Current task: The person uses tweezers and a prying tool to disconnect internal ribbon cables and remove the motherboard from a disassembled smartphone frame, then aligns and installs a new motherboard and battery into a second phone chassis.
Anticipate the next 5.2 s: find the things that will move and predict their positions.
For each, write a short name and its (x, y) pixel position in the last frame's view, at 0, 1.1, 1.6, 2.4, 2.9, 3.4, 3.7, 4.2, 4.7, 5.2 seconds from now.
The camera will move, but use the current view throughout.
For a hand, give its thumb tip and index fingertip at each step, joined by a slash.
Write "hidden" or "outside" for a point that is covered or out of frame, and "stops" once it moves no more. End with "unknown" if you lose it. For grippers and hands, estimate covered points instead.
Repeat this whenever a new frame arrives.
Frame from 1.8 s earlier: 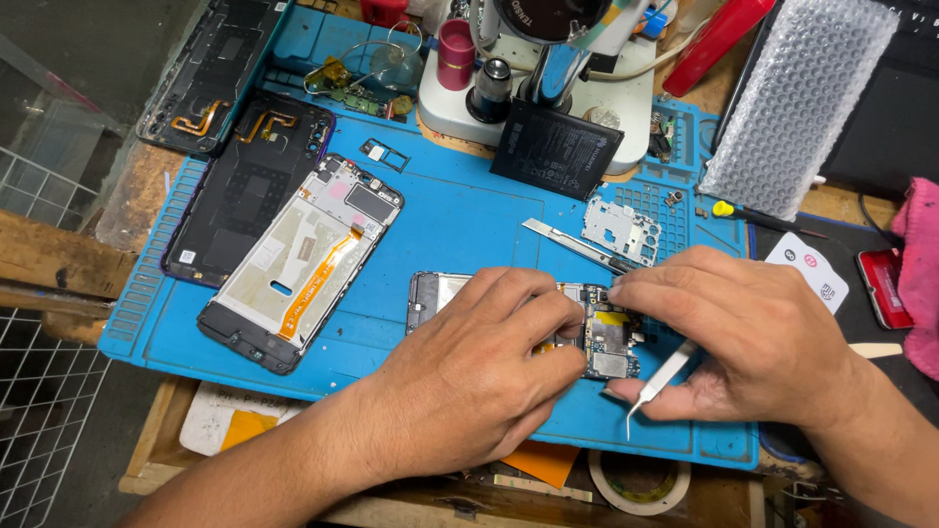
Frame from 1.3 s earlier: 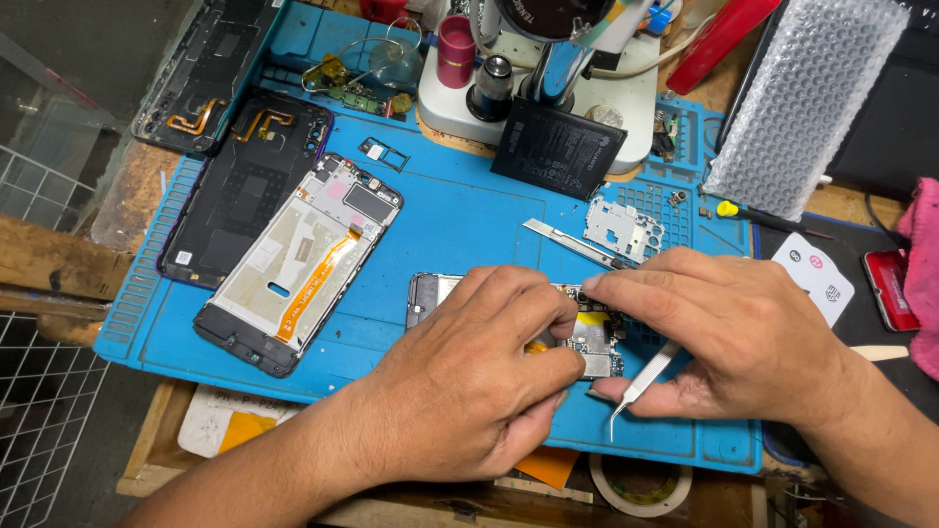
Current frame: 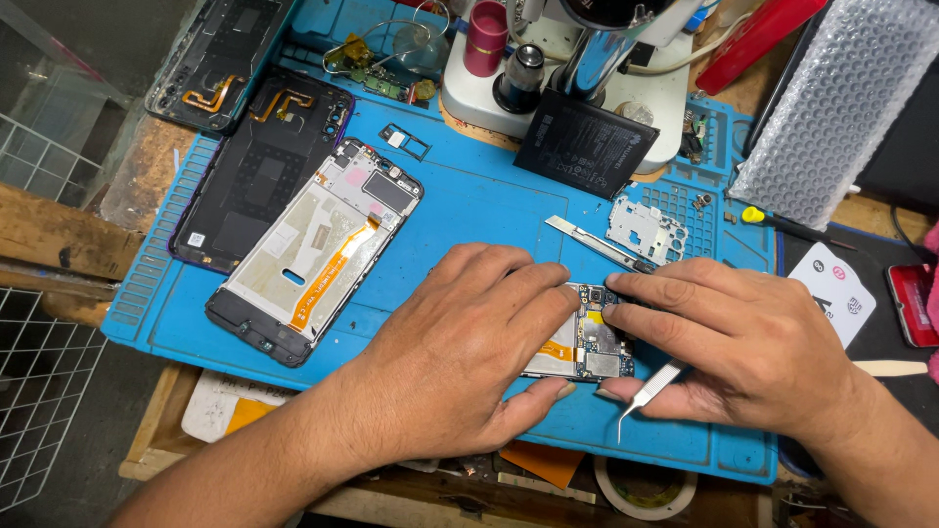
curved silver tweezers: (656, 384) (650, 383) (646, 382) (732, 429) (732, 443) (724, 456) (729, 456) (699, 456) (679, 461) (706, 447)
left hand: (560, 394)/(570, 296) (558, 391)/(590, 326) (557, 387)/(587, 328) (552, 386)/(599, 340) (551, 386)/(601, 341) (553, 387)/(601, 345) (551, 384)/(600, 344) (555, 388)/(606, 320) (548, 384)/(602, 308) (542, 381)/(597, 332)
right hand: (606, 391)/(618, 313) (619, 414)/(617, 315) (621, 407)/(619, 320) (655, 385)/(649, 357) (651, 402)/(639, 373) (640, 390)/(641, 369) (628, 392)/(632, 372) (638, 393)/(607, 361) (638, 392)/(603, 363) (639, 395)/(622, 357)

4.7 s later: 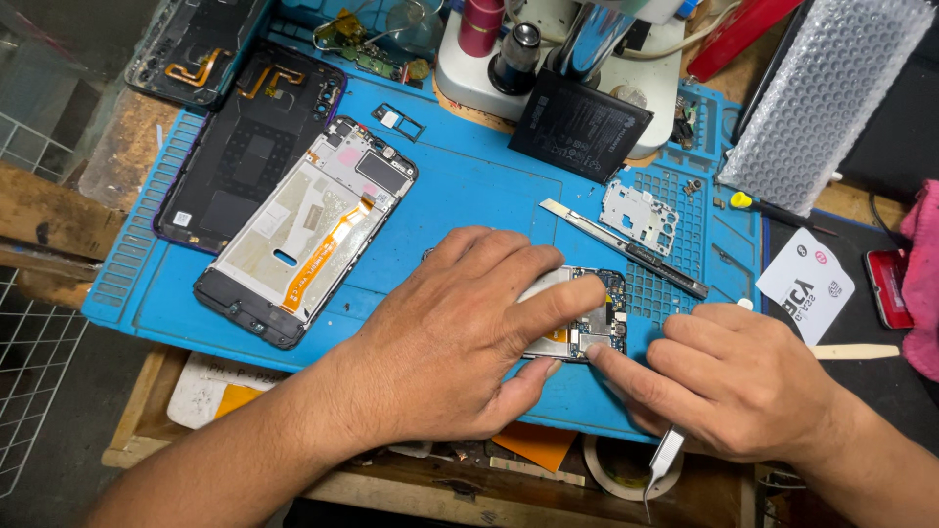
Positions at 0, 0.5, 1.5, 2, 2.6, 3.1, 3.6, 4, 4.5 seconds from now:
phone motherboard with yellow tape: (597, 317) (598, 312) (601, 310) (606, 320) (652, 291) (666, 303) (606, 314) (604, 302) (602, 305)
phone chassis with orange ribbon cable: (528, 308) (530, 304) (533, 302) (539, 311) (579, 298) (586, 306) (542, 309) (534, 301) (526, 303)
curved silver tweezers: (672, 441) (698, 427) (731, 407) (731, 394) (757, 333) (755, 328) (686, 390) (680, 394) (679, 399)
left hand: (544, 367)/(600, 290) (538, 365)/(594, 314) (545, 366)/(601, 310) (555, 374)/(605, 304) (611, 369)/(645, 290) (590, 375)/(623, 263) (563, 373)/(585, 272) (556, 368)/(589, 325) (554, 368)/(568, 339)
right hand: (631, 375)/(598, 346) (632, 378)/(616, 340) (649, 360)/(652, 316) (655, 370)/(656, 318) (682, 303)/(668, 237) (681, 308)/(678, 244) (618, 365)/(610, 314) (610, 374)/(608, 302) (611, 377)/(609, 305)

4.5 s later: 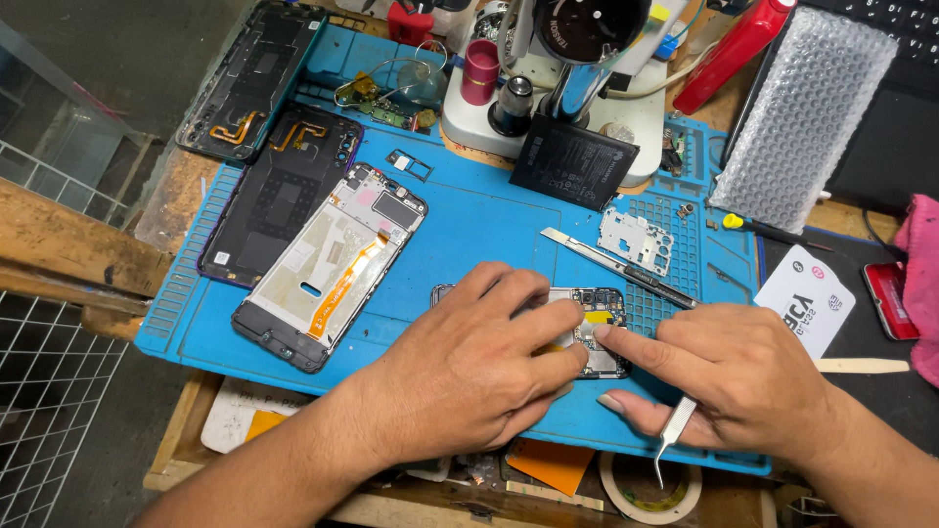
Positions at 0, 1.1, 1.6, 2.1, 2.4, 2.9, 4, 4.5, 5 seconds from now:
phone motherboard with yellow tape: (600, 331) (600, 331) (602, 331) (601, 329) (594, 329) (613, 299) (606, 322) (596, 327) (595, 328)
phone chassis with orange ribbon cable: (528, 331) (530, 325) (531, 325) (529, 325) (535, 332) (545, 310) (535, 320) (527, 319) (524, 321)
curved silver tweezers: (679, 419) (681, 443) (677, 445) (669, 445) (682, 439) (672, 443) (689, 438) (672, 436) (667, 438)
left hand: (557, 392)/(569, 365) (546, 403)/(551, 379) (548, 402)/(550, 383) (559, 399)/(568, 374) (552, 390)/(563, 281) (560, 366)/(561, 275) (551, 383)/(564, 322) (546, 377)/(552, 353) (536, 380)/(563, 361)
right hand: (614, 401)/(607, 332) (611, 400)/(602, 364) (611, 396)/(599, 368) (608, 403)/(605, 370) (608, 395)/(625, 362) (648, 376)/(614, 342) (615, 374)/(614, 356) (608, 391)/(594, 363) (616, 394)/(594, 361)

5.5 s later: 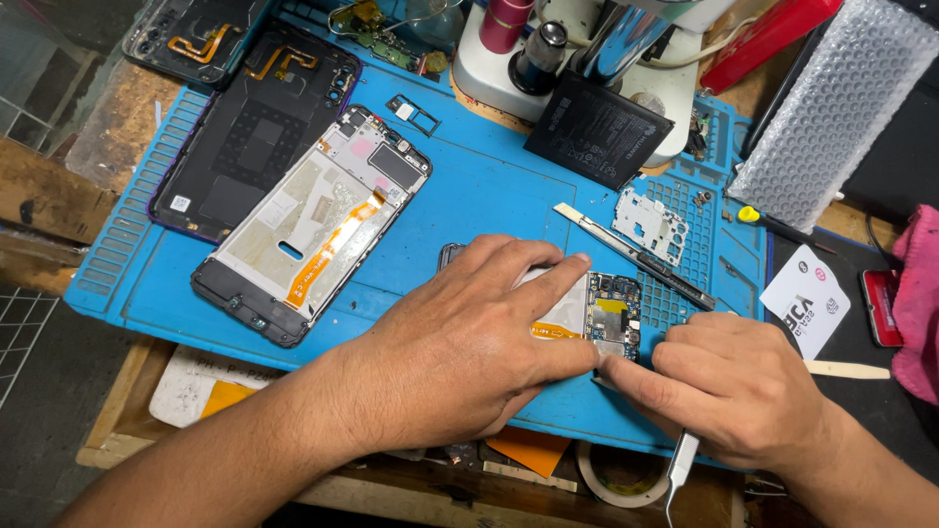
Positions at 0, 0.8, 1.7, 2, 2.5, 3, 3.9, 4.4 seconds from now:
phone motherboard with yellow tape: (613, 320) (614, 320) (615, 319) (615, 319) (633, 272) (665, 191) (658, 184) (669, 203)
phone chassis with orange ribbon cable: (544, 309) (547, 310) (528, 333) (528, 333) (568, 291) (615, 246) (624, 236) (643, 238)
curved silver tweezers: (684, 455) (689, 459) (610, 372) (597, 366) (762, 369) (873, 402) stops
left hand: (549, 373)/(584, 360) (550, 378)/(593, 362) (428, 347)/(466, 261) (474, 391)/(505, 254) (508, 347)/(506, 254) (592, 341)/(524, 326) (587, 331)/(540, 258) (598, 320)/(584, 285)
right hand: (634, 389)/(611, 359) (620, 388)/(611, 363) (645, 384)/(611, 344) (640, 396)/(603, 349) (774, 381)/(783, 365) (656, 326)/(636, 234) (639, 274)/(584, 297) (637, 289)/(594, 312)

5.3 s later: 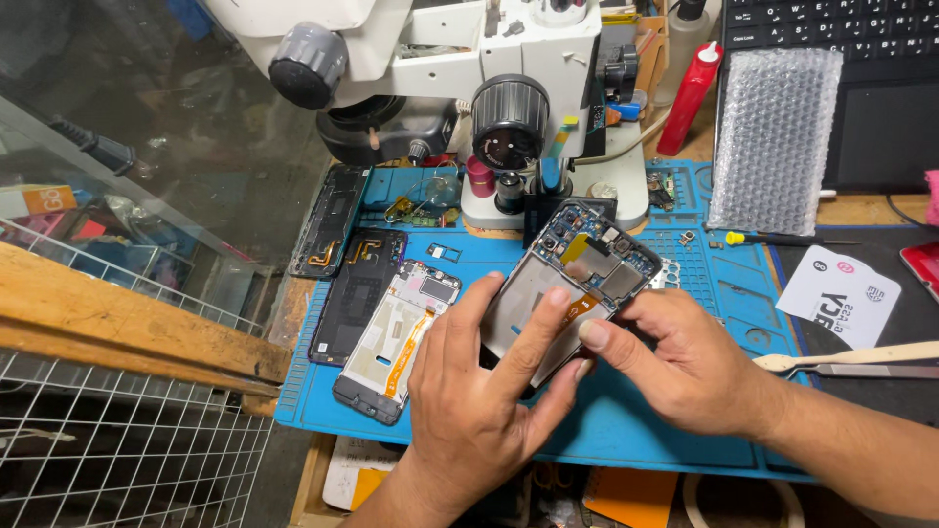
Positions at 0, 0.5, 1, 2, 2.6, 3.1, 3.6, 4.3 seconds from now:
phone motherboard with yellow tape: (597, 255) (573, 275) (565, 283) hidden hidden hidden hidden (561, 322)
phone chassis with orange ribbon cable: (559, 296) (551, 311) (553, 314) (473, 373) (529, 398) (537, 403) (525, 405) (516, 359)
left hand: (576, 366)/(562, 292) (571, 378)/(556, 282) (567, 388)/(545, 287) (397, 412)/(488, 293) (468, 433)/(542, 308) (469, 436)/(551, 307) (448, 413)/(547, 322) (509, 423)/(507, 306)
right hand: (592, 336)/(563, 333) (570, 357)/(566, 345) (565, 373)/(564, 349) (587, 429)/(580, 302) (596, 287)/(604, 269) (605, 262)/(619, 265) (606, 289)/(621, 262) outside/(688, 505)

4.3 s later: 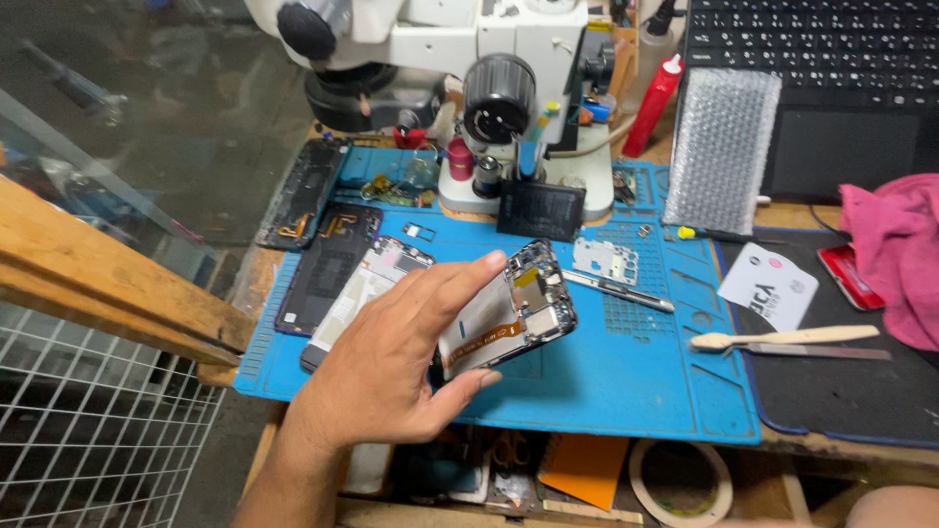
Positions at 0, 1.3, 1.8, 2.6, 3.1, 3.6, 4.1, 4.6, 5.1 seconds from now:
phone motherboard with yellow tape: (538, 292) (592, 344) (592, 344) (592, 344) (592, 344) (592, 344) (592, 344) (592, 344) (597, 337)
phone chassis with orange ribbon cable: (499, 315) (591, 359) (591, 359) (591, 359) (591, 359) (591, 359) (591, 359) (591, 359) (547, 346)
bubble wrap sleeve: (722, 151) (853, 59) (894, 21) (817, 138) (784, 189) stops
phone screen with pink film: hidden hidden hidden (907, 162) outside (744, 336) (728, 216) (842, 181) (849, 151)
left hand: (486, 381)/(496, 261) (863, 188)/(749, 39) (820, 99)/outside unknown
right hand: (658, 487)/(644, 465) (807, 107)/(855, 68) outside outside/(933, 156) outside (782, 344)/(766, 375) (783, 407)/(729, 149) (808, 287)/(751, 127) (900, 168)/(832, 96)

